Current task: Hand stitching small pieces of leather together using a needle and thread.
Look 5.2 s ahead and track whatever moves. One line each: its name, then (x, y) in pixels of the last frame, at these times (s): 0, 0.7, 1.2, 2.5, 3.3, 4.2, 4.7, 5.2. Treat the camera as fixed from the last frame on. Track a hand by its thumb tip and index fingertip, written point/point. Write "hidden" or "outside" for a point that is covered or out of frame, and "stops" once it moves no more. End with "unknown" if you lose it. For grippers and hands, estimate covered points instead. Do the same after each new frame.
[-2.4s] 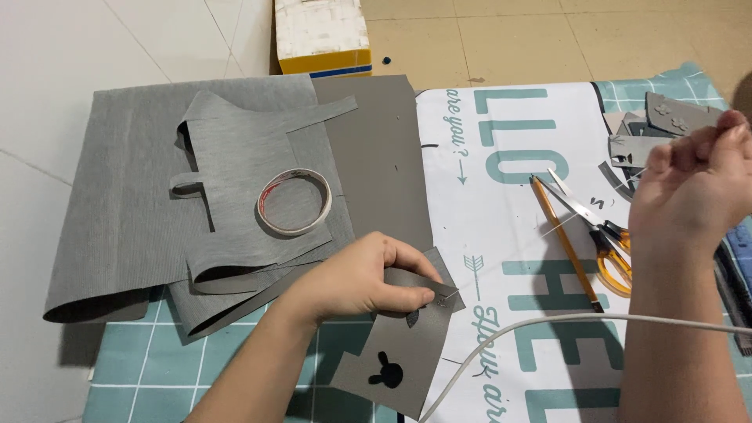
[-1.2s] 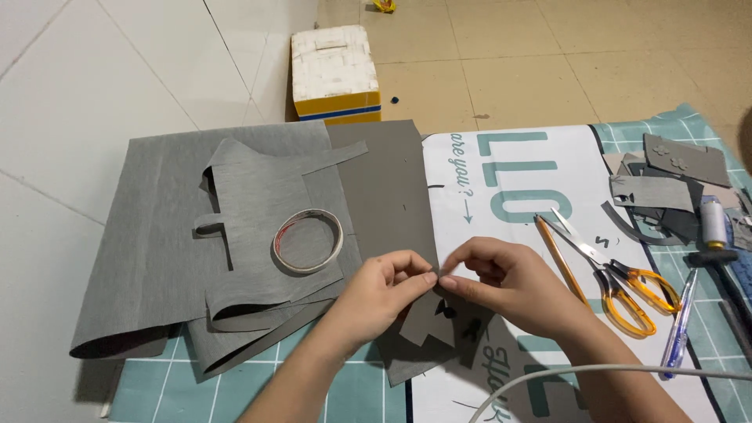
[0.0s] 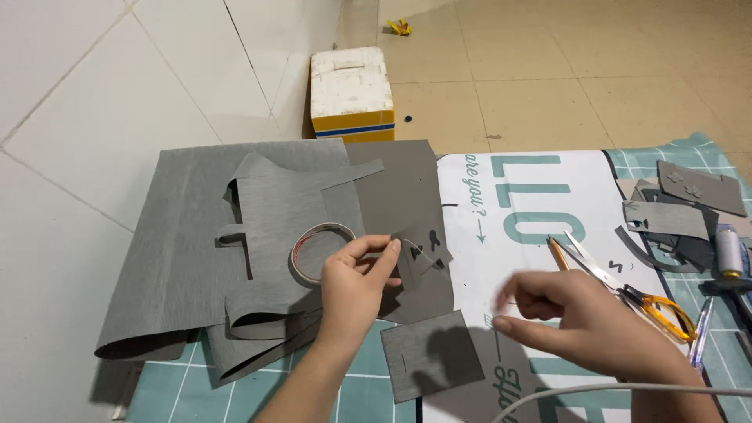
small gray leather piece with cut-out shapes: (418, 256) (466, 280) (480, 269) (469, 255) (464, 268) (465, 277) stops
sewing needle with white thread: (416, 249) (483, 273) (471, 290) (463, 279) stops
left hand: (397, 248)/(397, 244) (439, 280)/(447, 267) (442, 284)/(450, 268) (441, 281)/(446, 270) (436, 280)/(443, 265) (441, 284)/(448, 268) stops
right hand: (499, 324)/(503, 328) (504, 282)/(497, 275) (490, 316)/(494, 299) (479, 292)/(474, 285) (488, 287)/(475, 275) (478, 308)/(477, 305) stops

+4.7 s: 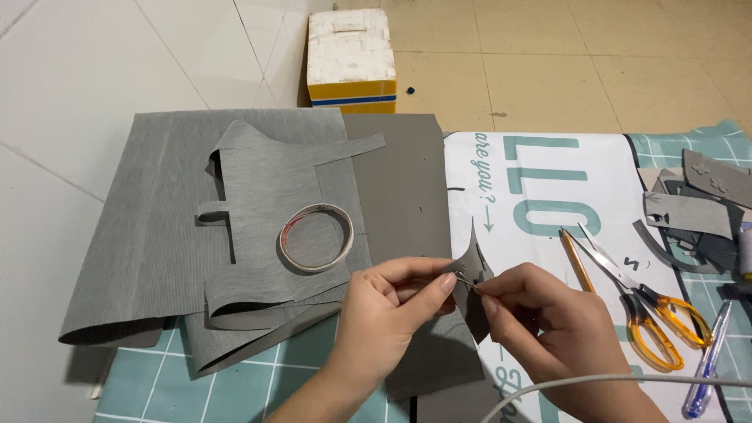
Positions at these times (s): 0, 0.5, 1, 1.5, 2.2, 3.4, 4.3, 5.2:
small gray leather piece with cut-out shapes: (472, 280) (473, 280) (468, 276) (470, 271) (474, 293) (463, 304) stops
left hand: (445, 288)/(454, 266) (449, 288)/(453, 268) (457, 299)/(459, 282) (458, 302)/(462, 286) (446, 285)/(448, 277) (448, 290)/(454, 289) (448, 287)/(460, 286) (450, 286)/(462, 289)

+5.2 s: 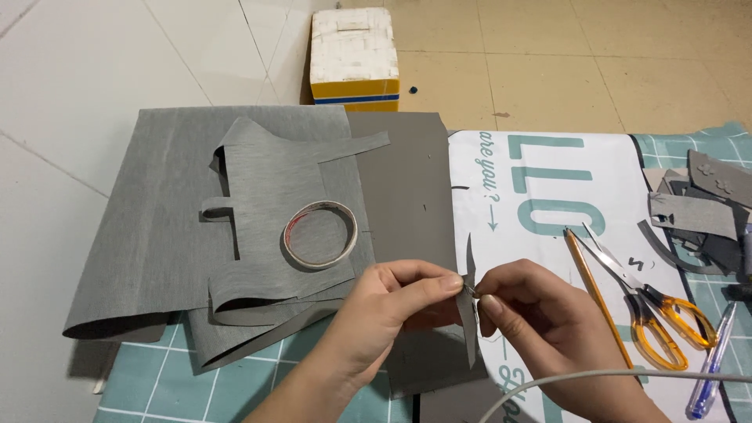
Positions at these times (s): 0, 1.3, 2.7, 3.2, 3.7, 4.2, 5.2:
small gray leather piece with cut-out shapes: (468, 301) (471, 259) (456, 296) (465, 327) (462, 361) (444, 371) (421, 390)
sewing needle with white thread: (475, 293) (465, 271) (451, 260) (465, 280) (528, 233) (638, 191) (727, 198)
left hand: (451, 284)/(463, 287) (455, 283)/(453, 273) (447, 274)/(449, 271) (467, 298)/(463, 293) (470, 326)/(469, 319) (463, 330)/(465, 334) (454, 356)/(457, 353)
right hand: (484, 311)/(479, 301) (473, 290)/(466, 289) (493, 268)/(492, 262) (474, 284)/(477, 281) (552, 210)/(534, 215) (653, 192)/(635, 195) (749, 207)/(721, 200)

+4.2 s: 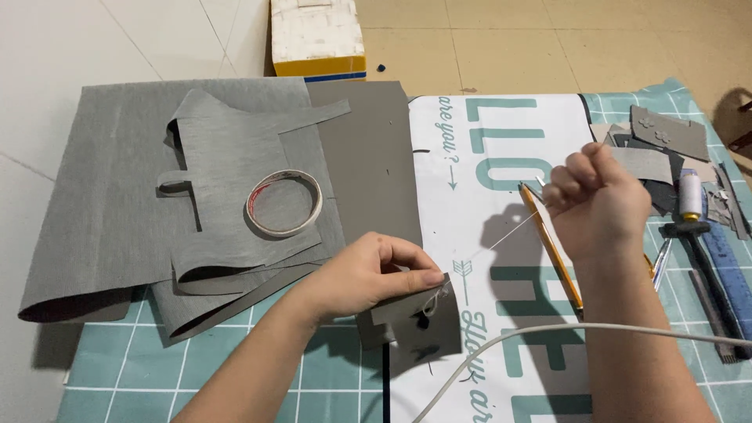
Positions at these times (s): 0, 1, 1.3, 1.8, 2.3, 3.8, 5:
small gray leather piece with cut-out shapes: (421, 323) (400, 341) (402, 344) (432, 290) (438, 240) (443, 231) (440, 223)
sewing needle with white thread: (597, 147) (676, 150) (698, 152) (587, 150) (451, 235) (440, 234) (444, 236)
left hand: (438, 283)/(440, 288) (429, 306)/(433, 305) (433, 309)/(434, 312) (421, 253)/(427, 255) (413, 230)/(421, 221) (417, 232)/(426, 223) (423, 248)/(430, 228)
right hand: (611, 148)/(594, 151) (695, 157)/(670, 152) (723, 161)/(700, 152) (603, 163)/(583, 146) (456, 252)/(463, 249) stops

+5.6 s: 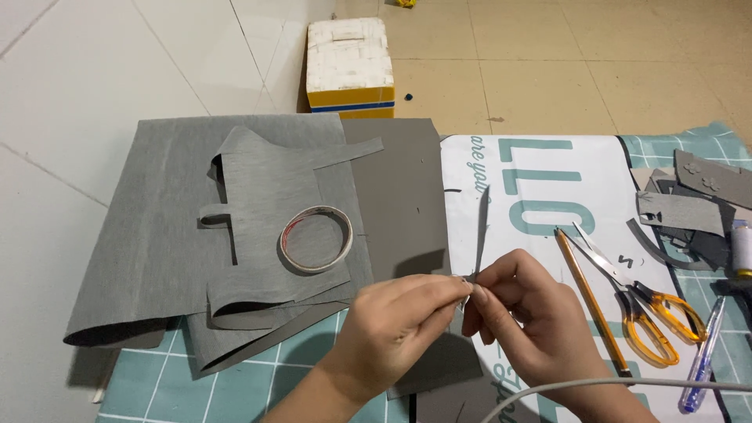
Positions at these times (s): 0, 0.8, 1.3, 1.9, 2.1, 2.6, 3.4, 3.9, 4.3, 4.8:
small gray leather piece with cut-out shapes: (479, 247) (521, 268) (553, 285) (469, 282) (465, 286) (460, 290) (455, 293) (458, 292) (461, 291) (465, 296)
left hand: (456, 309)/(469, 289) (468, 338)/(477, 322) (488, 337)/(503, 355) (443, 286)/(447, 271) (440, 283)/(448, 272) (440, 280)/(451, 277) (432, 270)/(443, 275) (435, 274)/(447, 275) (439, 279)/(450, 276) (450, 298)/(456, 277)
right hand: (472, 296)/(477, 294) (485, 329)/(478, 297) (511, 327)/(520, 307) (474, 308)/(478, 298) (473, 310)/(474, 304) (475, 307)/(473, 303) (489, 303)/(476, 289) (482, 307)/(480, 300) (484, 307)/(482, 303) (483, 309)/(478, 306)

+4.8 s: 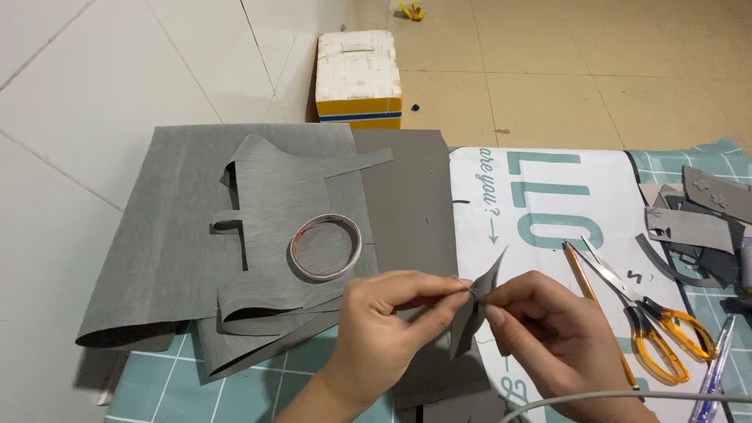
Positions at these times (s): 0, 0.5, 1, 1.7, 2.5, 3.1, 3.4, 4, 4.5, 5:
small gray leather piece with cut-out shapes: (475, 305) (479, 299) (476, 300) (470, 317) (471, 313) (470, 312) (466, 315) (466, 321) (464, 308) (459, 283)
left hand: (461, 308)/(467, 287) (460, 308)/(463, 284) (452, 292)/(457, 285) (451, 296)/(462, 292) (452, 296)/(461, 294) (451, 295)/(460, 298) (451, 295)/(460, 296) (453, 294)/(457, 300) (454, 294)/(463, 297) (453, 290)/(460, 294)
right hand: (492, 319)/(487, 316) (491, 315)/(487, 312) (487, 318)/(485, 314) (493, 317)/(488, 314) (491, 317)/(488, 313) (488, 321)/(487, 319) (488, 321)/(484, 318) (486, 320)/(486, 315) (482, 313)/(485, 317) (476, 310)/(473, 310)

